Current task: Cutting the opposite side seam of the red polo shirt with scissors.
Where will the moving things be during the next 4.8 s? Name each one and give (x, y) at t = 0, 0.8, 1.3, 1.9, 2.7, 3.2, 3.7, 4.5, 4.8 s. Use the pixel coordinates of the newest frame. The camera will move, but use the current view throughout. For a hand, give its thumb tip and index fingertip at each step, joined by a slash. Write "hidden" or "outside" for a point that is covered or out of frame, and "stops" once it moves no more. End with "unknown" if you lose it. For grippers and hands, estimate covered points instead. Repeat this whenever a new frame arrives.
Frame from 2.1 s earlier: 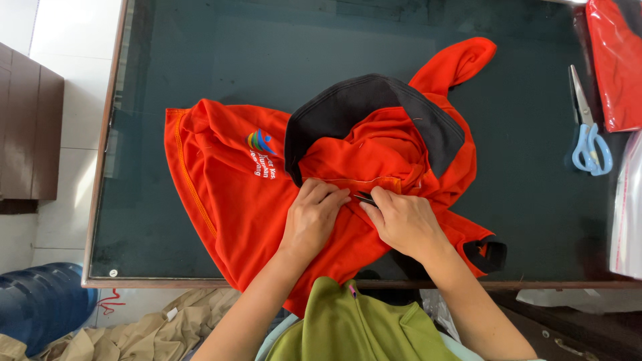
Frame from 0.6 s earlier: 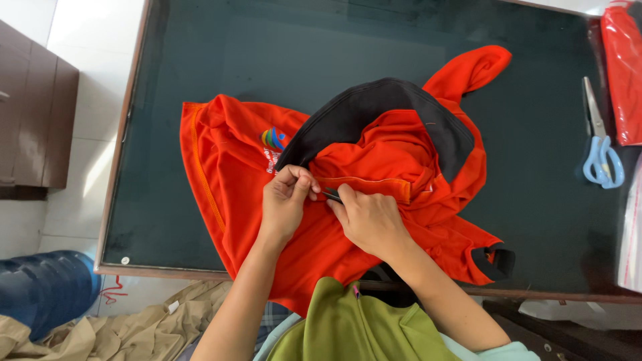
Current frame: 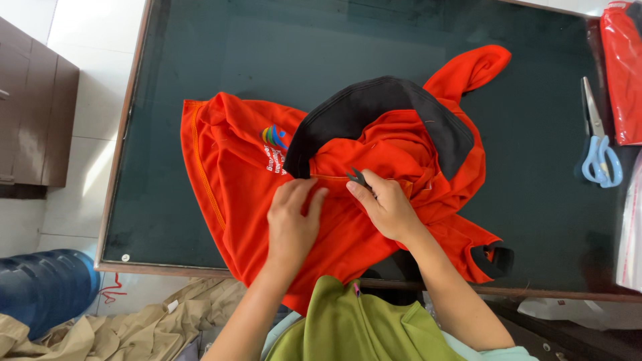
small dark thread snips: (360, 180) (335, 196) (337, 189) (348, 184) (327, 192) (388, 184) (450, 177) (443, 199) (440, 208)
left hand: (325, 193)/(317, 185) (317, 197)/(319, 199) (314, 200)/(317, 201) (300, 194)/(307, 202) (310, 204)/(317, 209) (219, 277)/(221, 296) (198, 304)/(199, 316) (388, 203)/(390, 187) (410, 195)/(410, 193)
right hand: (352, 189)/(368, 208) (335, 208)/(351, 211) (336, 201)/(352, 209) (344, 193)/(361, 209) (326, 204)/(341, 209) (384, 176)/(385, 198) (458, 182)/(445, 199) (414, 202)/(415, 204) (412, 206)/(411, 211)

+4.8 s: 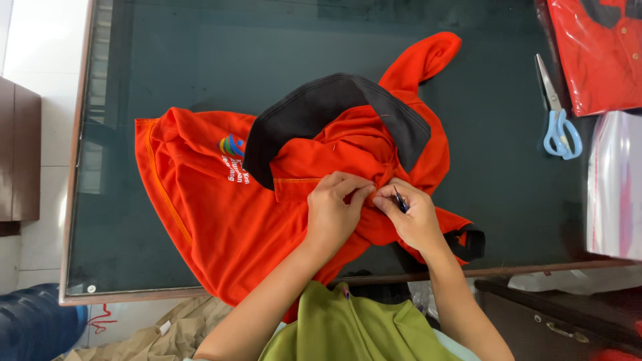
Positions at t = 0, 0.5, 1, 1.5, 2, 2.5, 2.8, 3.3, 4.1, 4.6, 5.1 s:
small dark thread snips: (400, 201) (396, 208) (393, 202) (381, 187) (381, 187) (378, 184) (409, 178) (404, 195) (416, 205) (395, 219) (374, 202)
left hand: (370, 191)/(370, 189) (359, 183)/(361, 186) (364, 184)/(363, 186) (364, 184)/(365, 187) (365, 185)/(364, 188) (365, 185)/(366, 188) (345, 194)/(351, 195) (105, 326)/(126, 344) (351, 231)/(356, 213) (368, 195)/(376, 189) (355, 190)/(358, 191)
right hand: (374, 201)/(373, 207) (377, 208)/(373, 203) (375, 209)/(377, 201) (380, 198)/(385, 206) (377, 199)/(390, 206) (375, 196)/(386, 207) (400, 186)/(397, 200) (380, 203)/(383, 204) (387, 213)/(387, 209) (368, 221)/(369, 218) (368, 211)/(372, 206)

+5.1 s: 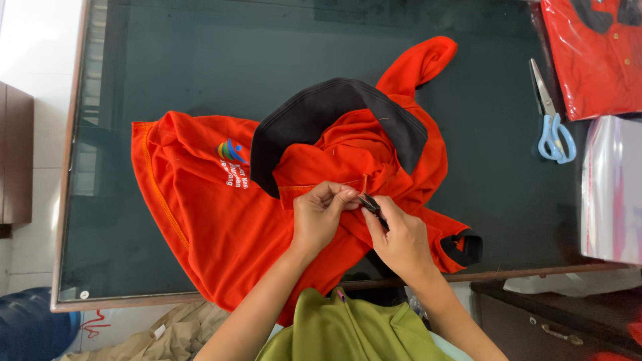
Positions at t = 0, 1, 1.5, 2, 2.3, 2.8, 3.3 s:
small dark thread snips: (372, 207) (394, 204) (390, 204) (380, 234) (364, 263) (406, 176) (364, 214)
left hand: (353, 194)/(356, 195) (360, 198)/(360, 197) (365, 191)/(365, 189) (344, 189)/(350, 190) (373, 195)/(365, 192) (334, 228)/(340, 229) (334, 213)/(337, 211)
right hand: (366, 216)/(370, 210) (382, 204)/(382, 204) (372, 207)/(368, 201) (360, 236)/(354, 231) (357, 264)/(354, 266) (375, 166)/(371, 162) (358, 228)/(350, 208)

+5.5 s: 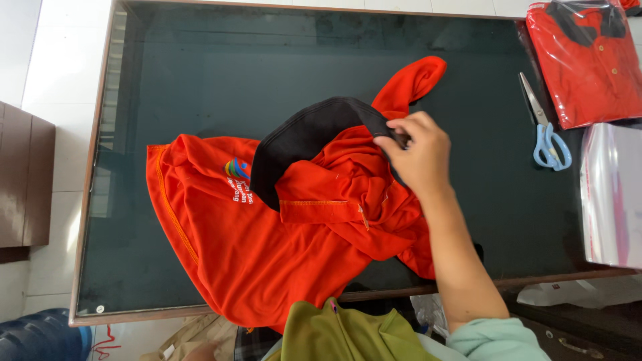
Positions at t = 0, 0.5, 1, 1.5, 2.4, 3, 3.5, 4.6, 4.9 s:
small dark thread snips: (402, 139) (417, 142) (475, 267) (430, 191) (437, 169) (404, 198) (412, 195) (405, 204) (370, 198)
left hand: (228, 360)/(232, 347) (331, 212)/(331, 193) (335, 183)/(338, 178) (311, 330)/(312, 335) (297, 191)/(307, 193) (261, 201)/(264, 189) (350, 197)/(350, 189) (360, 182)/(365, 191) (360, 183)/(365, 191)
right hand: (377, 147)/(389, 134) (406, 135)/(407, 141) (451, 288)/(455, 294) (404, 194)/(423, 206) (425, 146)/(424, 166) (378, 192)/(386, 211) (396, 191)/(392, 190) (389, 211)/(386, 204) (366, 208)/(371, 212)

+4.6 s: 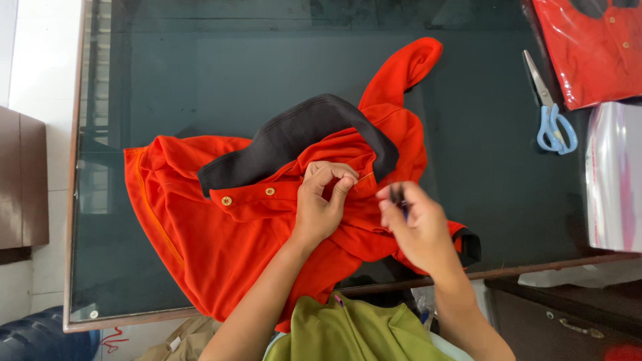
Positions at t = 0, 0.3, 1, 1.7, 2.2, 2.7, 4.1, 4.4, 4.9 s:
small dark thread snips: (399, 200) (364, 194) (356, 190) (358, 185) (396, 182) (398, 186) (366, 198) (341, 211) (321, 208)
left hand: (351, 179)/(356, 188) (351, 180)/(356, 189) (345, 181)/(352, 185) (343, 181)/(348, 189) (354, 195)/(355, 193) (354, 200)/(350, 207) (342, 202)/(342, 206) (312, 195)/(319, 203) (293, 192)/(301, 201)
right hand: (383, 208)/(380, 201) (359, 204)/(365, 209) (348, 197)/(353, 202) (355, 192)/(358, 203) (381, 184)/(386, 199) (380, 191)/(382, 200) (364, 208)/(372, 218) (333, 217)/(341, 216) (321, 218)/(334, 220)

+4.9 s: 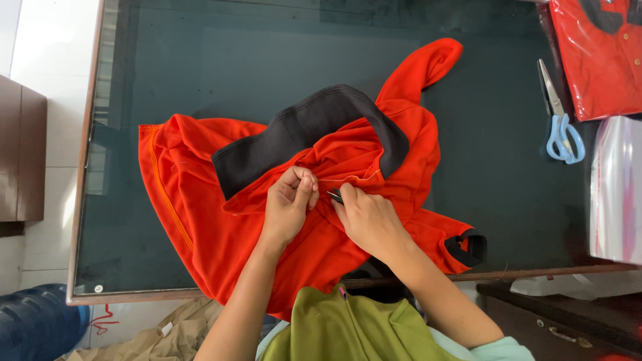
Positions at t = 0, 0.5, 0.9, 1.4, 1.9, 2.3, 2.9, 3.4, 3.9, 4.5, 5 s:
small dark thread snips: (336, 197) (333, 189) (368, 175) (367, 177) (358, 187) (349, 189) (338, 189) (338, 188) (337, 192) (337, 189) (423, 177)
left hand: (311, 178)/(318, 188) (312, 180)/(320, 190) (338, 196)/(330, 188) (329, 197)/(329, 197) (333, 195)/(328, 194) (328, 196)/(329, 198) (328, 197)/(327, 198) (327, 196)/(328, 199) (324, 196)/(326, 199) (327, 197)/(330, 202) (308, 247)/(312, 254)
right hand: (336, 207)/(348, 209) (338, 204)/(345, 207) (361, 185)/(364, 200) (358, 189)/(361, 202) (349, 201)/(359, 191) (352, 202)/(359, 201) (347, 202)/(355, 202) (345, 203)/(354, 201) (347, 206)/(353, 203) (344, 202)/(353, 203) (404, 175)/(406, 188)

